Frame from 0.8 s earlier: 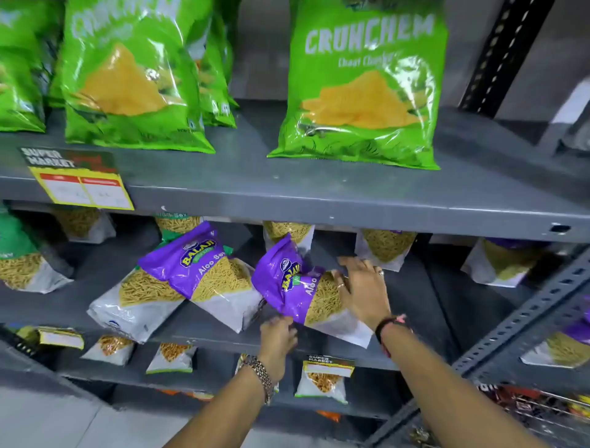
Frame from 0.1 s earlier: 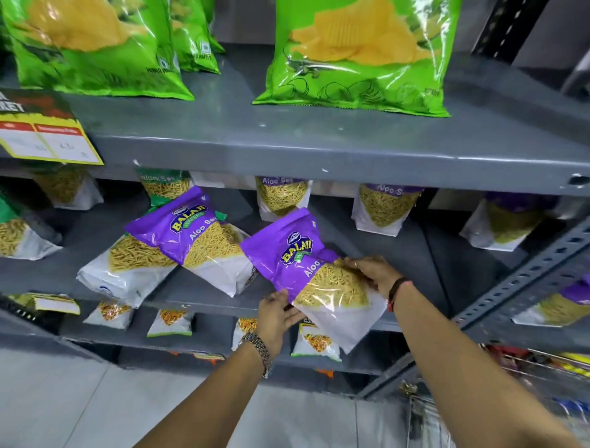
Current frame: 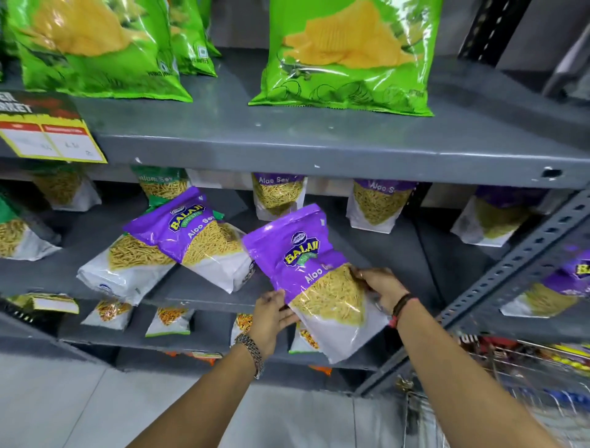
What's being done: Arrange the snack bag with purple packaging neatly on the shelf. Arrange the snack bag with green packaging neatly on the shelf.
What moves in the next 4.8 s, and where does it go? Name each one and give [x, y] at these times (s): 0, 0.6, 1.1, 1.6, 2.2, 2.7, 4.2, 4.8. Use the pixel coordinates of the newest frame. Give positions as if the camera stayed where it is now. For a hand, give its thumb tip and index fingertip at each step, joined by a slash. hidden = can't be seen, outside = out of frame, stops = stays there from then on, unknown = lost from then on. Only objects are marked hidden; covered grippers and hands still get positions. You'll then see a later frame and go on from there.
purple Balaji Aloo Sev bag: [315, 282] [369, 299] [374, 239] [370, 234] stops
purple Balaji Aloo Sev bag: [196, 238] [196, 238] [196, 238] [196, 238] [195, 237] [210, 258] [269, 224] [269, 224]
green Balaji Ratlami Sev bag: [131, 260] [131, 260] [131, 260] [131, 260] [131, 260] [131, 260] [151, 244] [146, 260]
left hand: [287, 290]/[291, 293] [320, 283]/[319, 289] [330, 220]/[330, 225] [289, 255]/[293, 254] [186, 254]/[192, 263] [173, 269]/[173, 277] [141, 227]/[147, 221] [121, 265]/[124, 270]
right hand: [349, 274]/[351, 276] [416, 332]/[415, 334] [409, 261]/[405, 258] [376, 293]/[370, 286] [235, 222]/[242, 231] [257, 279]/[253, 278] [247, 289]/[242, 284] [187, 286]/[179, 292]

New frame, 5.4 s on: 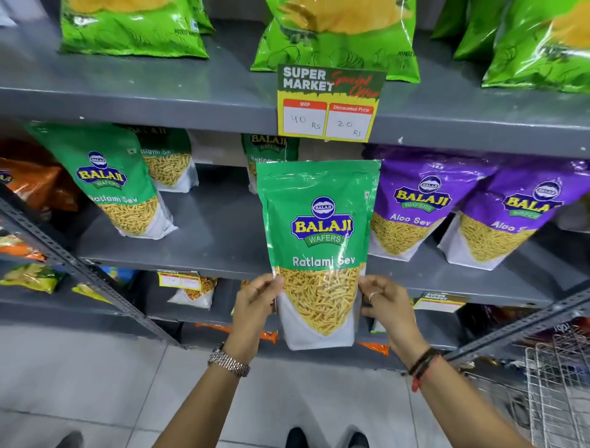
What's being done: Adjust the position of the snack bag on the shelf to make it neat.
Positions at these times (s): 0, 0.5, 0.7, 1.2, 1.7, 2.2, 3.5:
purple Balaji Aloo Sev bag: [415, 205] [415, 205] [415, 205] [415, 205] [415, 205] [411, 209] [386, 208]
green Balaji Ratlami Sev bag: [319, 253] [297, 203] [296, 203] [263, 192] [260, 196] stops
left hand: [284, 278]/[288, 283] [268, 223]/[272, 221] [286, 255]/[275, 239] [260, 235]/[245, 219] [278, 260]/[273, 248] [383, 258]/[367, 224] [480, 272]/[460, 235]
right hand: [360, 278]/[353, 283] [334, 236]/[324, 227] [323, 251]/[318, 242] [287, 236]/[283, 227] [389, 281]/[394, 266] [403, 255]/[409, 233] [516, 267]/[505, 248]

